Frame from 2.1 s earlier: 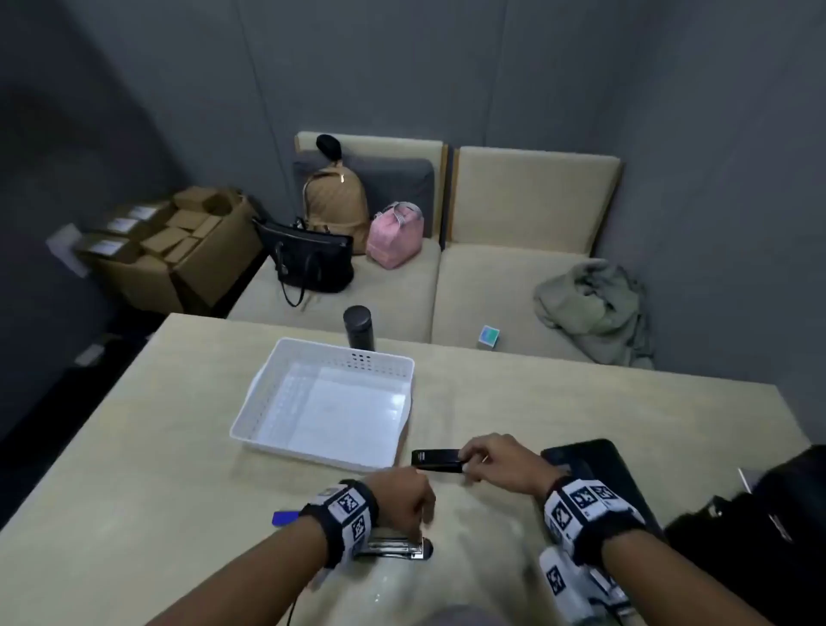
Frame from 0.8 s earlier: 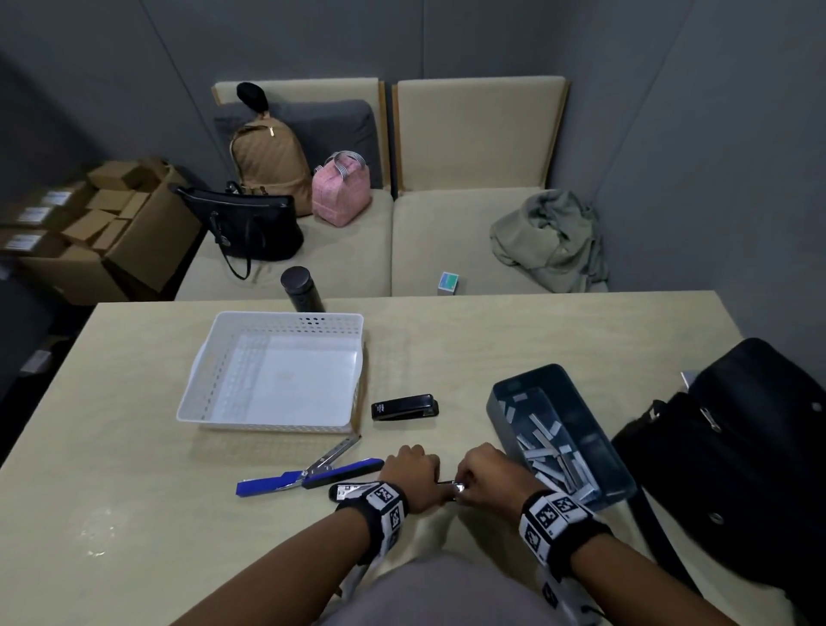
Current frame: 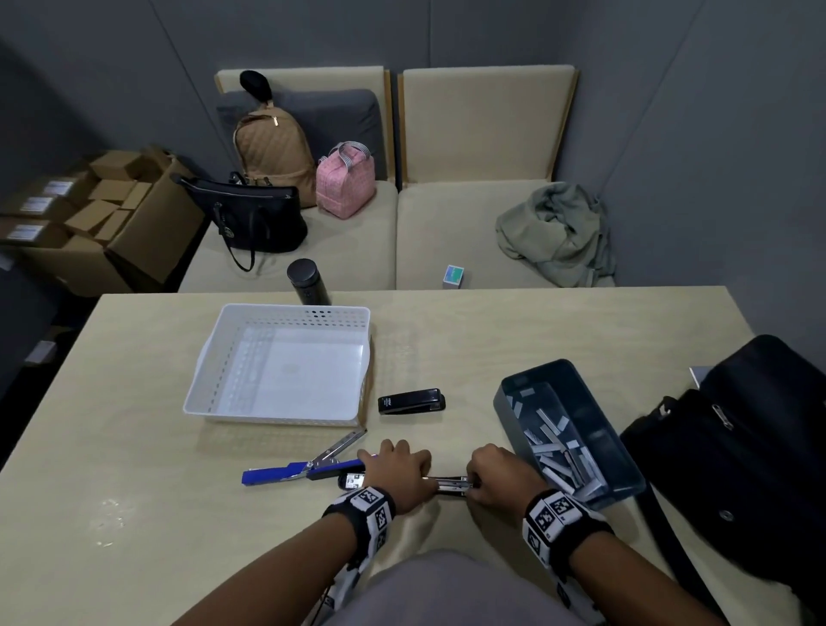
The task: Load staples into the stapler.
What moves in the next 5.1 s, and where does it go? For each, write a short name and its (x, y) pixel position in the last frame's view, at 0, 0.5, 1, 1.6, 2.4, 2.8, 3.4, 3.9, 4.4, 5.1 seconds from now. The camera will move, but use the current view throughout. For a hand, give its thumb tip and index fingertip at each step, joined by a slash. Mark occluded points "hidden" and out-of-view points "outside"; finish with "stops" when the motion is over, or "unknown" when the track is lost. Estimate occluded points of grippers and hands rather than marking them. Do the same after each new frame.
black stapler with orange tip: (426, 484) (422, 487) (426, 489) (428, 494) (466, 481) (467, 466) (462, 447) (461, 446) (466, 448) (456, 481)
strip of staples: hidden hidden hidden hidden hidden hidden hidden hidden (543, 430) (481, 448)
left hand: (433, 483)/(420, 475) (432, 482)/(433, 471) (462, 486)/(433, 477) (466, 495)/(441, 490) (472, 477)/(442, 496) (477, 466)/(448, 481) (451, 446)/(450, 457) (446, 452)/(453, 464) (450, 456)/(458, 465) (459, 476)/(480, 468)
right hand: (472, 486)/(476, 484) (463, 484)/(468, 478) (471, 490)/(480, 487) (472, 497)/(480, 493) (465, 493)/(474, 483) (464, 480)/(468, 464) (505, 445)/(488, 433) (563, 445)/(550, 445) (548, 435)/(548, 430) (485, 444)/(482, 438)

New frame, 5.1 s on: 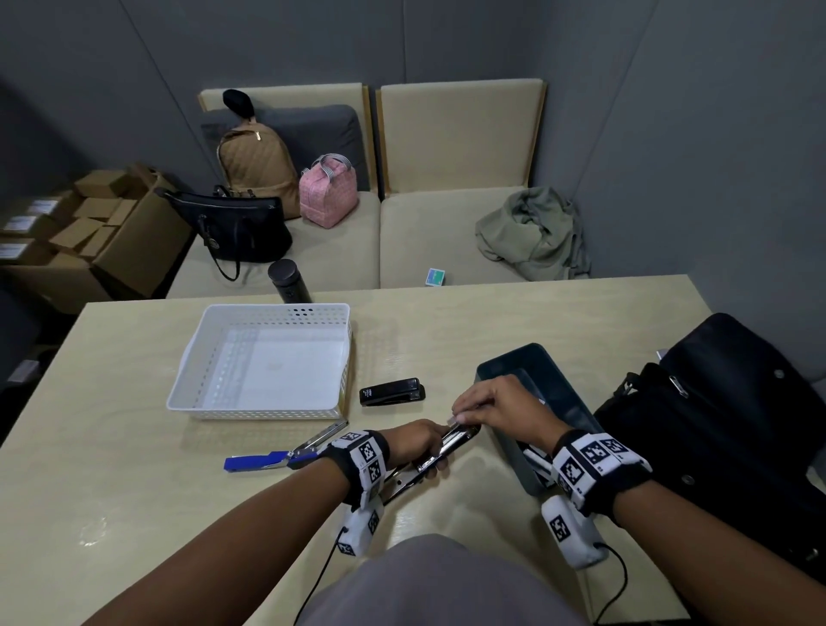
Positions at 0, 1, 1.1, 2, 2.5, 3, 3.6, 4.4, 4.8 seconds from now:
black stapler with orange tip: (432, 459) (428, 461) (427, 461) (429, 458) (430, 443) (421, 411) (423, 430) (373, 400) (382, 400)
left hand: (435, 455)/(457, 449) (428, 456)/(445, 459) (427, 457)/(445, 458) (429, 454)/(445, 458) (398, 472)/(413, 448) (423, 415)/(410, 411) (429, 418)/(433, 401) (381, 373)/(379, 374) (389, 380)/(388, 380)
right hand: (458, 421)/(454, 415) (453, 447)/(442, 423) (453, 447)/(442, 424) (463, 449)/(448, 425) (478, 428)/(470, 411) (436, 421)/(429, 402) (430, 404)/(427, 390) (403, 429)/(402, 401) (415, 440)/(410, 417)

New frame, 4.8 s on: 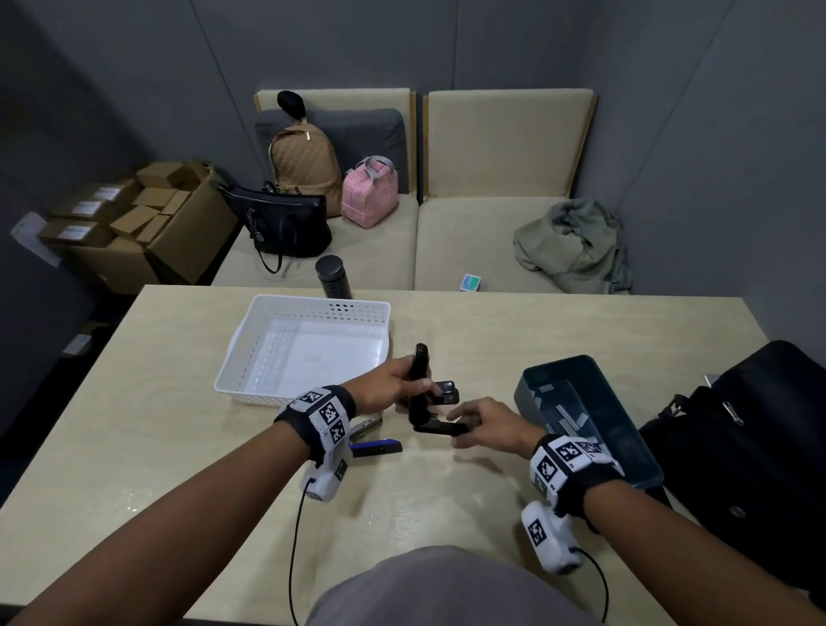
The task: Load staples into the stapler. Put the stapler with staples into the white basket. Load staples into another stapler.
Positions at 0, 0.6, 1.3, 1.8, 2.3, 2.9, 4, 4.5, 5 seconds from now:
black stapler with orange tip: (421, 400) (419, 397) (336, 347) (377, 329) (375, 347) stops
black stapler: (441, 392) (441, 392) (441, 392) (422, 388) (461, 439) (470, 475) (469, 486) (490, 478) (488, 480)
left hand: (430, 380)/(430, 380) (427, 415)/(431, 387) (351, 334)/(346, 345) (379, 325)/(371, 343) (446, 451)/(453, 427) (453, 477)/(453, 464) (452, 482)/(461, 470) (470, 472)/(480, 465) (465, 474)/(478, 466)
right hand: (451, 443)/(446, 420) (421, 378)/(422, 379) (413, 361)/(404, 350) (440, 393)/(429, 377) (475, 441)/(462, 425) (505, 478)/(493, 476) (566, 406)/(554, 405) (582, 472)/(584, 457) (586, 454)/(584, 453)

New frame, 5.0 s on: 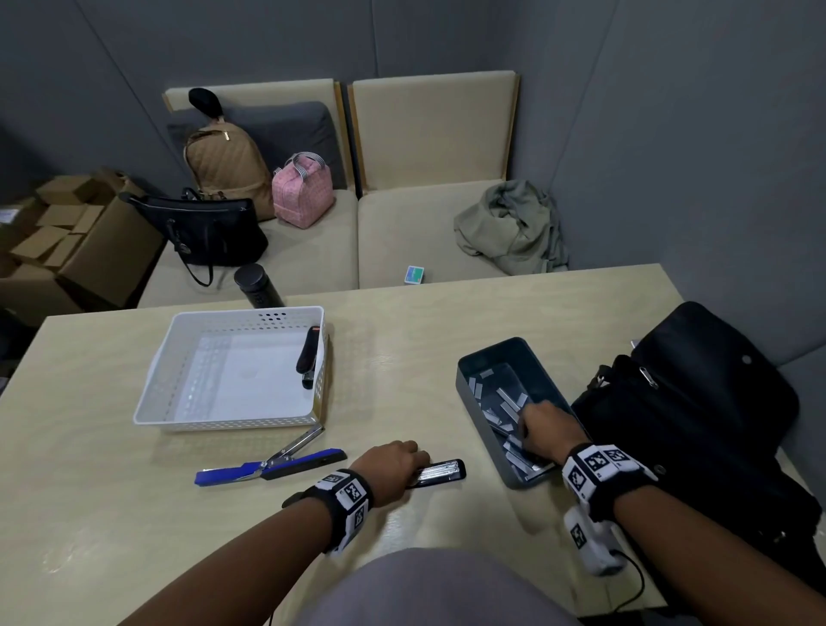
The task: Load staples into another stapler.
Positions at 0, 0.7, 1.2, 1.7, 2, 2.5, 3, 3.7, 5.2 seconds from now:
black stapler: (434, 474) (429, 477) (430, 476) (429, 477) (429, 477) (430, 477) (429, 477) (429, 478) (410, 485)
strip of staples: hidden hidden hidden hidden hidden hidden (515, 421) hidden (422, 474)
left hand: (410, 472)/(424, 461) (406, 475)/(418, 464) (405, 474)/(419, 464) (405, 474)/(418, 463) (406, 474)/(418, 464) (405, 474)/(419, 464) (407, 475)/(419, 465) (407, 475)/(419, 464) (390, 496)/(390, 474)
right hand: (524, 434)/(524, 433) (528, 448)/(523, 435) (534, 428)/(527, 423) (530, 444)/(523, 437) (526, 434)/(519, 433) (517, 448)/(512, 432) (527, 423)/(520, 418) (512, 426)/(519, 422) (443, 456)/(427, 461)

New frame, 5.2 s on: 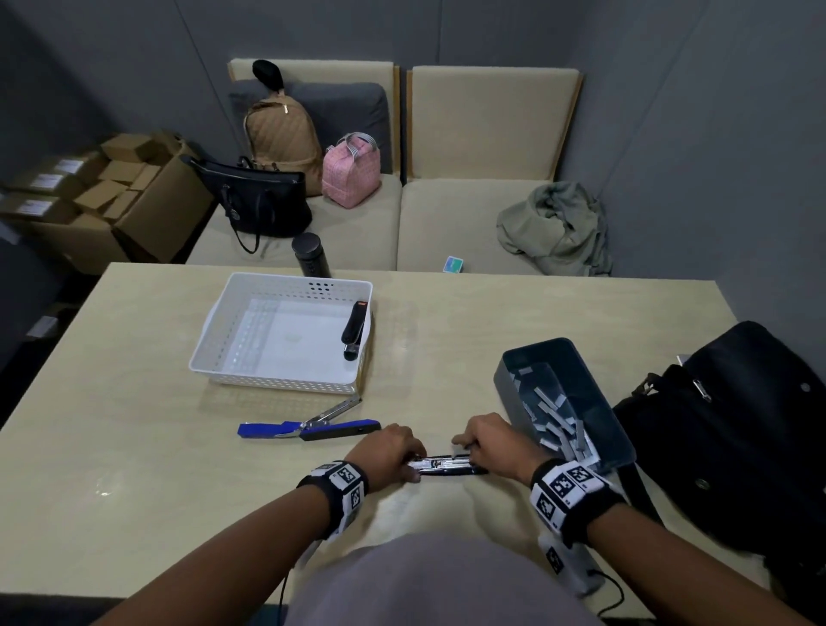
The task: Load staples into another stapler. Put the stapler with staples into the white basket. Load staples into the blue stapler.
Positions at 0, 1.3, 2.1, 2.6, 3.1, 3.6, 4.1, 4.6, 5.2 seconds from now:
black stapler: (441, 465) (432, 466) (435, 466) (433, 460) (457, 456) (445, 427) (352, 306) (339, 316) (339, 326)
blue stapler: (306, 428) (306, 428) (306, 428) (306, 428) (306, 428) (306, 428) (306, 428) (306, 428) (337, 428)
left hand: (420, 473)/(421, 453) (417, 473)/(427, 453) (416, 473)/(429, 455) (389, 461)/(392, 445) (433, 448)/(445, 437) (420, 417)/(438, 401) (358, 303)/(363, 318) (338, 314)/(329, 330) (336, 384)/(339, 394)
right hand: (479, 441)/(461, 444) (455, 458)/(450, 461) (457, 459)/(454, 459) (484, 460)/(475, 454) (473, 469)/(455, 438) (432, 445)/(433, 428) (348, 352)/(342, 322) (368, 363)/(363, 366) (402, 429)/(401, 427)

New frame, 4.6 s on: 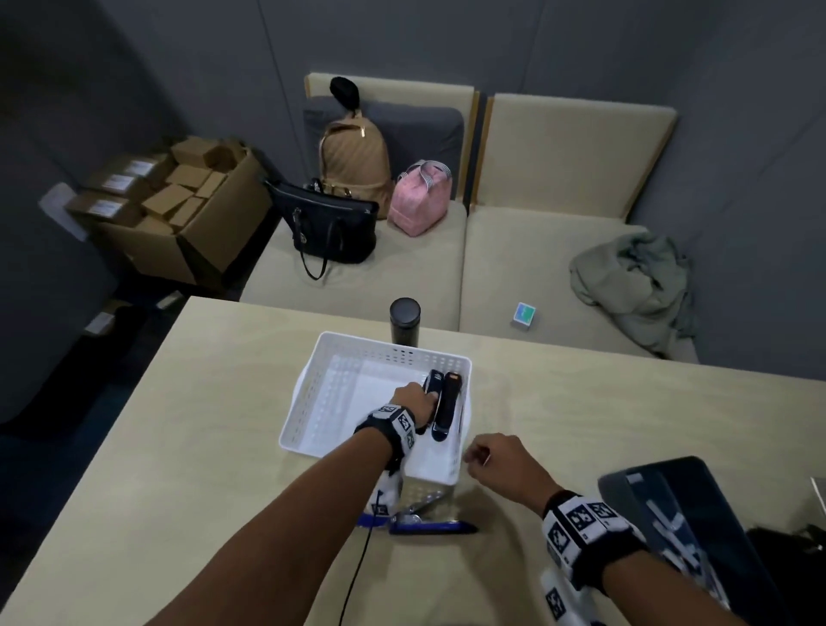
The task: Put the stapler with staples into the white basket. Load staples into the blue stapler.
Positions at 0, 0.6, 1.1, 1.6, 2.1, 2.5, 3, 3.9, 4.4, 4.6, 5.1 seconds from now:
blue stapler: (407, 523) (449, 550) (503, 579) (544, 574) (532, 570) (530, 569) (552, 568) (559, 569) (551, 566) stops
strip of staples: hidden hidden hidden hidden hidden hidden hidden hidden hidden (675, 531) (590, 493)
left hand: (434, 392)/(422, 408) (443, 491)/(443, 500) (467, 573)/(476, 560) (465, 551)/(479, 546) (489, 558)/(482, 526) (562, 552)/(531, 532) (529, 559)/(510, 539) (528, 555)/(530, 552) (525, 551)/(519, 546) (524, 551)/(525, 551) (526, 552)/(524, 551)
right hand: (477, 467)/(470, 468) (505, 541)/(501, 535) (584, 552)/(548, 515) (551, 539)/(548, 534) (569, 578)/(554, 533) (572, 570)/(555, 523) (573, 565)/(566, 542) (648, 481)/(642, 473) (679, 554)/(674, 537) (684, 535)/(684, 530) (591, 496)/(578, 500)

